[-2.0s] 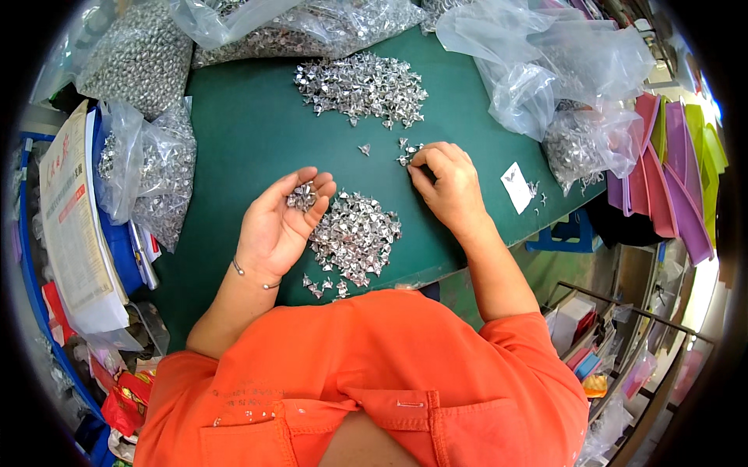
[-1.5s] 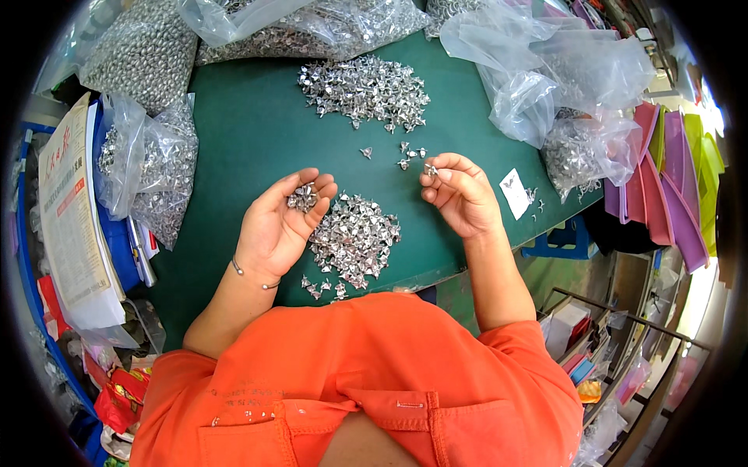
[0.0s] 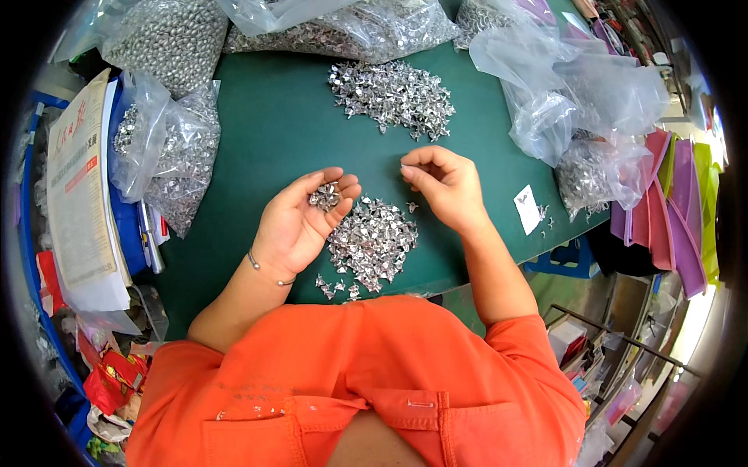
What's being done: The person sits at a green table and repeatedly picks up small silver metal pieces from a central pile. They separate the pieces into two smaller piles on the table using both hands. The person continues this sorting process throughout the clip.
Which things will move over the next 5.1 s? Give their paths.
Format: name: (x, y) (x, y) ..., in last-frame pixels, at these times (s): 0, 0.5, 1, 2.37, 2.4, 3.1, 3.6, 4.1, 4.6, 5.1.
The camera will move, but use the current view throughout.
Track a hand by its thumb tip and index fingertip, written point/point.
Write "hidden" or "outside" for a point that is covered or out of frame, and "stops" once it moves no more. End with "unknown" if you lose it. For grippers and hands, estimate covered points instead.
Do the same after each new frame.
small silver metal piece: (411, 207) (411, 207) (394, 220) hidden hidden hidden hidden hidden hidden hidden
small silver metal piece: (388, 157) (388, 157) (388, 157) (420, 175) (420, 176) hidden hidden hidden hidden hidden
small silver metal piece: (429, 156) (429, 156) (429, 156) (429, 156) (429, 156) (429, 156) (431, 161) (440, 183) hidden hidden
right hand: (404, 177)/(403, 170) (427, 161)/(428, 155) (401, 223)/(399, 212) (424, 175)/(420, 169) (427, 176)/(422, 170) (459, 184)/(461, 179) (439, 165)/(442, 158) (442, 191)/(447, 188) (445, 168)/(448, 164) (427, 164)/(413, 148)

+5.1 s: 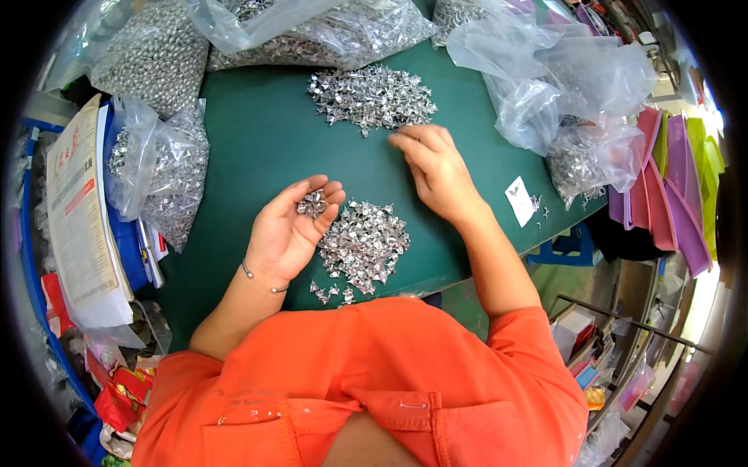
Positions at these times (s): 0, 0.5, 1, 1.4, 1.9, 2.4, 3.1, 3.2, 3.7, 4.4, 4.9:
small silver metal piece: hidden hidden hidden hidden hidden (401, 163) (401, 163) (401, 163) (401, 163) (402, 161) (415, 180)
left hand: (302, 184)/(319, 182) (301, 184)/(318, 182) (304, 185)/(317, 180) (110, 129)/(115, 116) (136, 126)/(132, 120) (320, 174)/(324, 156) (346, 200)/(352, 187) (343, 197)/(351, 187) (337, 194)/(356, 200) (331, 193)/(352, 195) unknown
right hand: (413, 164)/(398, 149) (446, 153)/(437, 142) (425, 164)/(428, 159) (428, 166)/(425, 158) (427, 166)/(420, 165) (443, 167)/(434, 168) (413, 182)/(416, 174) (412, 189)/(414, 182) (424, 165)/(422, 156) (406, 170)/(407, 160) (423, 179)/(423, 176)

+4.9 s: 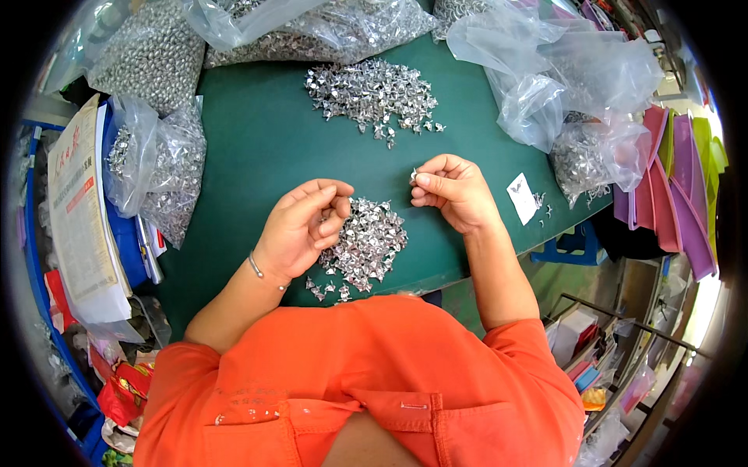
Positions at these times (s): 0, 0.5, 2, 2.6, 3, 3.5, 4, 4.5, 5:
small silver metal piece: hidden hidden (385, 128) (385, 128) (385, 128) (375, 131) (374, 139) (381, 144) hidden
right hand: (422, 175)/(422, 172) (403, 160)/(402, 154) (426, 167)/(425, 160) (410, 153)/(408, 147) (394, 162)/(397, 159) (394, 134)/(392, 127) (392, 135)/(389, 128) (386, 147)/(384, 139) (383, 137)/(361, 128)

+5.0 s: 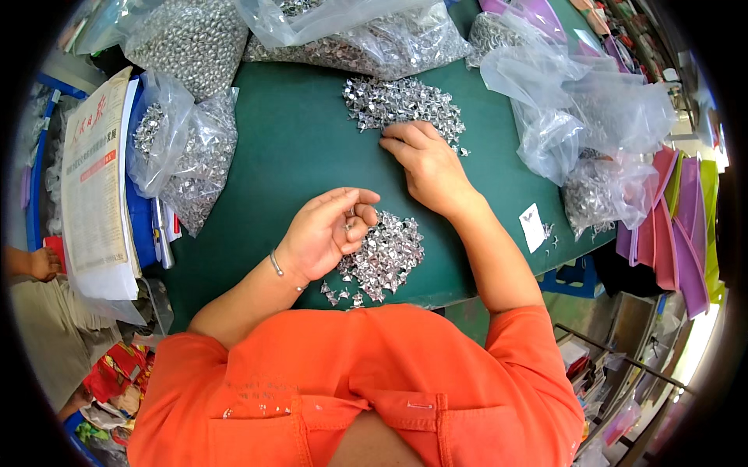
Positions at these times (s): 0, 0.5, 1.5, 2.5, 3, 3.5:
right hand: (411, 155)/(391, 143) (450, 164)/(442, 152) (410, 175)/(397, 165) (452, 180)/(453, 176) (436, 173)/(439, 160) (439, 204)/(444, 197)

